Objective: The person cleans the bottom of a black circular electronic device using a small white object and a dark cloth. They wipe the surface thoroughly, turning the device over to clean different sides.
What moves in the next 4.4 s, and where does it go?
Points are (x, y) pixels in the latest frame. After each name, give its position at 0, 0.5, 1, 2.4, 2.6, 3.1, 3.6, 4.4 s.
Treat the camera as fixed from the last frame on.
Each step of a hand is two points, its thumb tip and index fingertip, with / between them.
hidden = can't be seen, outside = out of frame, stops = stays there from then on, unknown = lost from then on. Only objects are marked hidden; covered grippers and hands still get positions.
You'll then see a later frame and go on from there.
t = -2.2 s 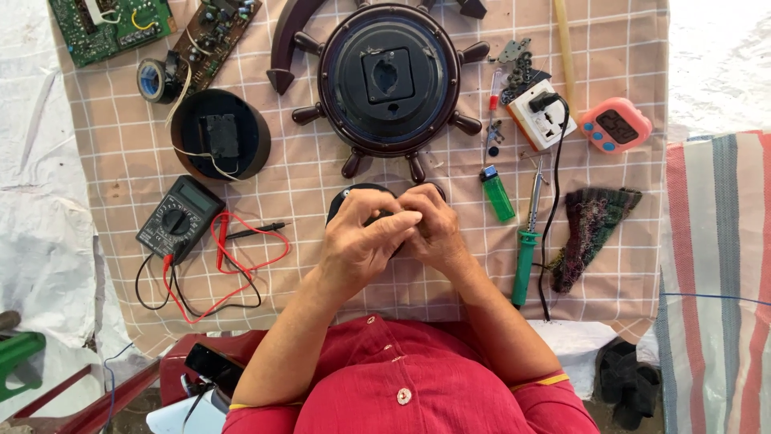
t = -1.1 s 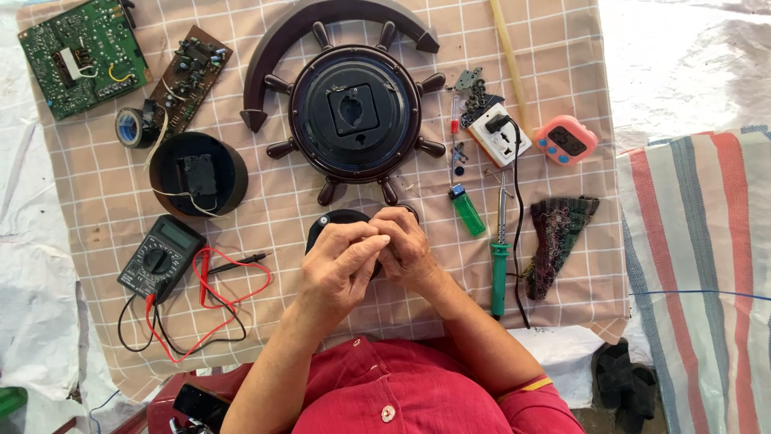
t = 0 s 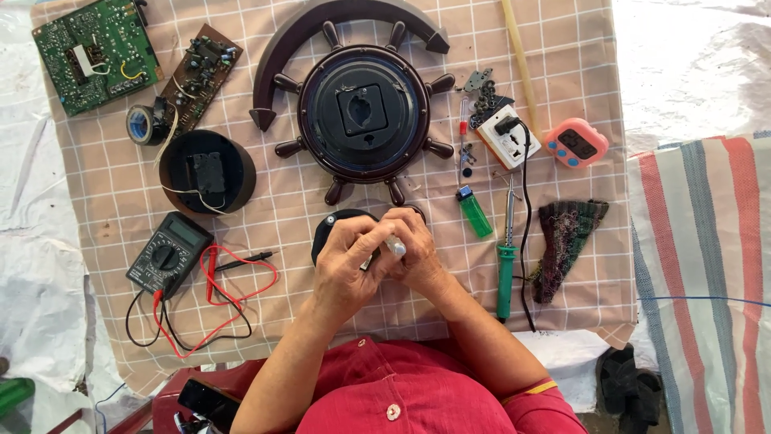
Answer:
clear-handled tester screwdriver: (390, 248) (385, 248) (361, 235) (358, 295) (356, 301) (352, 305) (351, 303) (366, 295)
left hand: (395, 244)/(392, 224) (395, 242)/(394, 225) (371, 239)/(365, 212) (362, 297)/(370, 276) (371, 302)/(371, 277) (366, 298)/(368, 275) (362, 297)/(369, 282) (370, 297)/(374, 274)
right hand: (380, 239)/(380, 231) (382, 238)/(377, 230) (403, 226)/(397, 217) (406, 219)/(397, 219) (405, 219)/(396, 220) (404, 219)/(393, 222) (429, 206)/(421, 205) (393, 226)/(392, 208)

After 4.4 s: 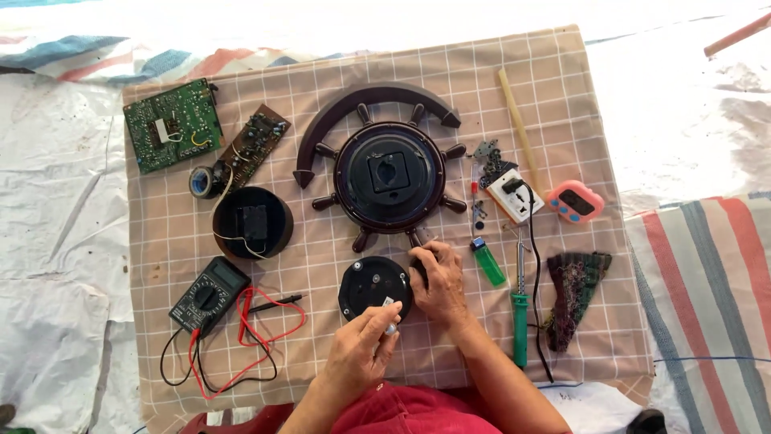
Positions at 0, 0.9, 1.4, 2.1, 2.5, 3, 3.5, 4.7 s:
left hand: (394, 330)/(399, 307) (397, 335)/(401, 317) (402, 337)/(410, 321) (409, 340)/(408, 323) (411, 341)/(407, 324) (406, 340)/(404, 325) (402, 338)/(397, 320) (377, 330)/(385, 320)
right hand: (412, 269)/(411, 253) (412, 268)/(411, 254) (413, 267)/(413, 256) (410, 269)/(413, 256) (411, 269)/(413, 257) (410, 268)/(413, 257) (411, 268)/(413, 256) (418, 284)/(407, 284)

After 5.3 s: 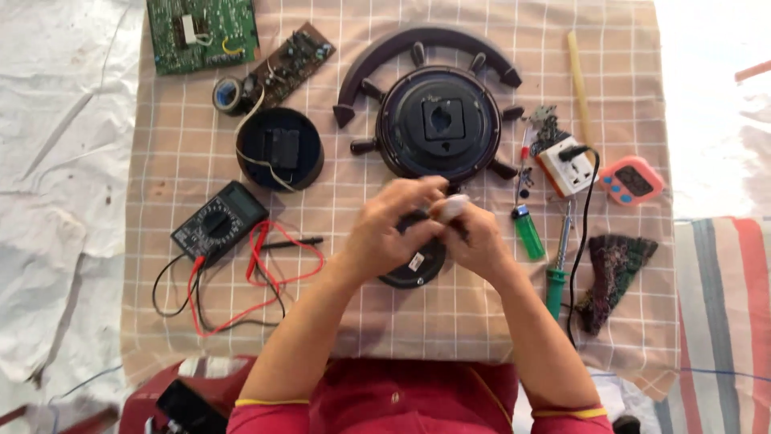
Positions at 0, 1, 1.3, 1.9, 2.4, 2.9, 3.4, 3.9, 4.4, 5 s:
black round plastic plate: (408, 251) (408, 251) (408, 251) (408, 251) (408, 251) (408, 251) (408, 268) (413, 269) (408, 264) (443, 245)
clear-handled tester screwdriver: (449, 210) (466, 202) (462, 199) (487, 185) (473, 199) stops
dark knitted cloth: (612, 272) (612, 272) (612, 272) (612, 272) (595, 284) (617, 297) (416, 246) (419, 259) (513, 266) (561, 269)
left hand: (438, 216)/(442, 190) (413, 234)/(409, 231) (421, 237)/(418, 236) (400, 205)/(395, 196) (394, 226)/(396, 223) (393, 243)/(395, 229) (394, 248)/(403, 231) (391, 249)/(402, 232) (385, 244)/(393, 227) (417, 264)/(434, 261)
right hand: (435, 223)/(437, 215) (442, 212)/(442, 203) (447, 214)/(450, 203) (480, 202)/(490, 179) (609, 263)/(621, 240) (626, 297)/(631, 293) (410, 268)/(409, 257) (416, 282)/(399, 270) (514, 260)/(511, 240) (584, 271)/(601, 263)

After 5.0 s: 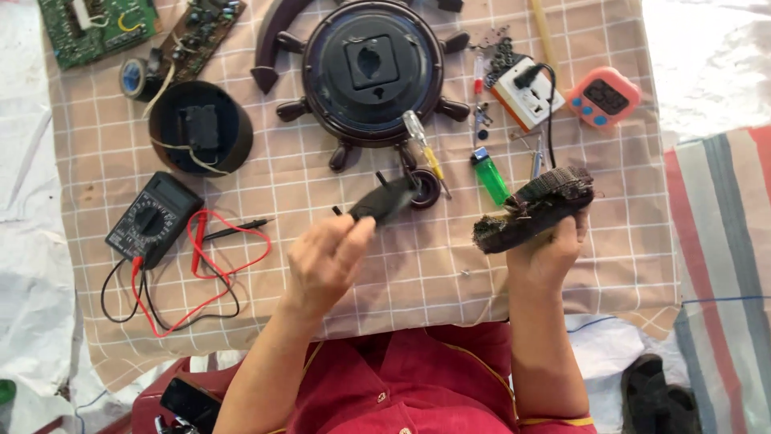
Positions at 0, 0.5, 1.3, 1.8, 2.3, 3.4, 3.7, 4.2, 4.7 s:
black round plastic plate: (379, 203) (327, 198) (343, 253) (361, 295) (361, 318) (324, 175) (326, 192) (328, 194) (297, 189)
dark knitted cloth: (534, 210) (490, 295) (443, 247) (367, 230) (362, 262) (358, 202) (366, 157) (381, 162) (362, 194)
left hand: (356, 227)/(371, 222) (300, 226)/(285, 228) (320, 267)/(311, 259) (350, 320)/(336, 315) (370, 322)/(361, 306) (287, 172)/(324, 156) (298, 180)/(334, 172) (298, 183)/(332, 169) (275, 175)/(304, 169)
right hand: (546, 207)/(563, 194) (500, 296)/(493, 280) (434, 218)/(416, 207) (362, 222)/(365, 237) (348, 268)/(361, 278) (345, 215)/(331, 210) (351, 177)/(337, 171) (365, 189)/(345, 179) (367, 208)/(333, 198)

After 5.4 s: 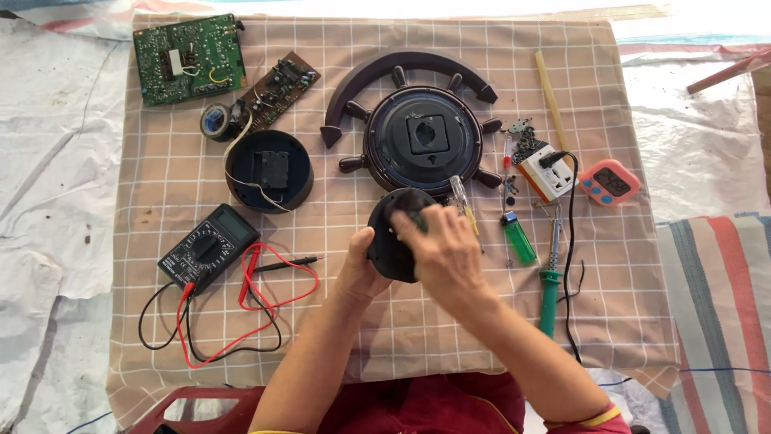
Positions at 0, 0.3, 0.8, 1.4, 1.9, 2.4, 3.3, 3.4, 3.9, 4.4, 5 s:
black round plastic plate: (404, 235) (394, 225) (446, 242) (438, 317) (437, 329) (436, 314) (445, 324) (445, 322) (439, 324) (462, 349) (438, 330)
dark knitted cloth: (407, 212) (424, 256) (496, 300) (478, 312) (491, 332) (534, 296) (490, 332) (481, 331) (476, 332) (494, 350) (534, 292)
left hand: (368, 223)/(407, 214) (359, 218)/(391, 204) (404, 269)/(420, 214) (446, 331)/(448, 327) (435, 344)/(433, 350) (423, 318)/(425, 308) (432, 343)/(439, 318) (430, 343)/(432, 316) unknown
right hand: (414, 232)/(395, 220) (422, 280)/(413, 264) (490, 264)/(477, 248) (475, 310)/(462, 300) (474, 305)/(466, 302) (566, 283)/(546, 272) (500, 309)/(468, 308) (492, 300)/(469, 299) (483, 307)/(466, 314) (488, 336)/(483, 336) (545, 287)/(545, 271)

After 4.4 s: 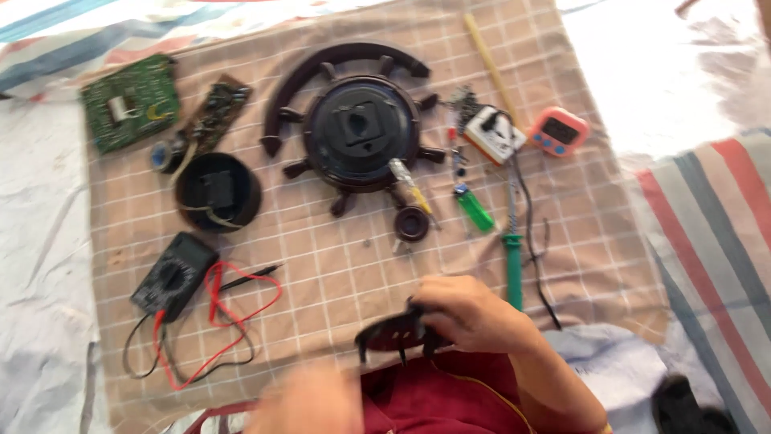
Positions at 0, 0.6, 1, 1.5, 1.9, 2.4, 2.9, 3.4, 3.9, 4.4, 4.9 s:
black round plastic plate: (396, 333) (390, 317) (403, 316) (407, 315) (407, 353) (394, 314) (386, 311) (399, 318) (400, 311) (393, 347) (386, 315)
dark knitted cloth: (428, 328) (475, 262) (440, 318) (452, 320) (443, 350) (479, 269) (436, 337) (444, 312) (442, 306) (436, 342) (464, 280)
right hand: (419, 315)/(417, 316) (485, 255)/(482, 239) (443, 292)/(424, 290) (443, 285)/(430, 288) (422, 328)/(439, 331) (494, 264)/(471, 244) (441, 307)/(423, 300) (437, 276)/(421, 285) (434, 271)/(413, 275) (423, 312)/(407, 317) (471, 283)/(454, 267)

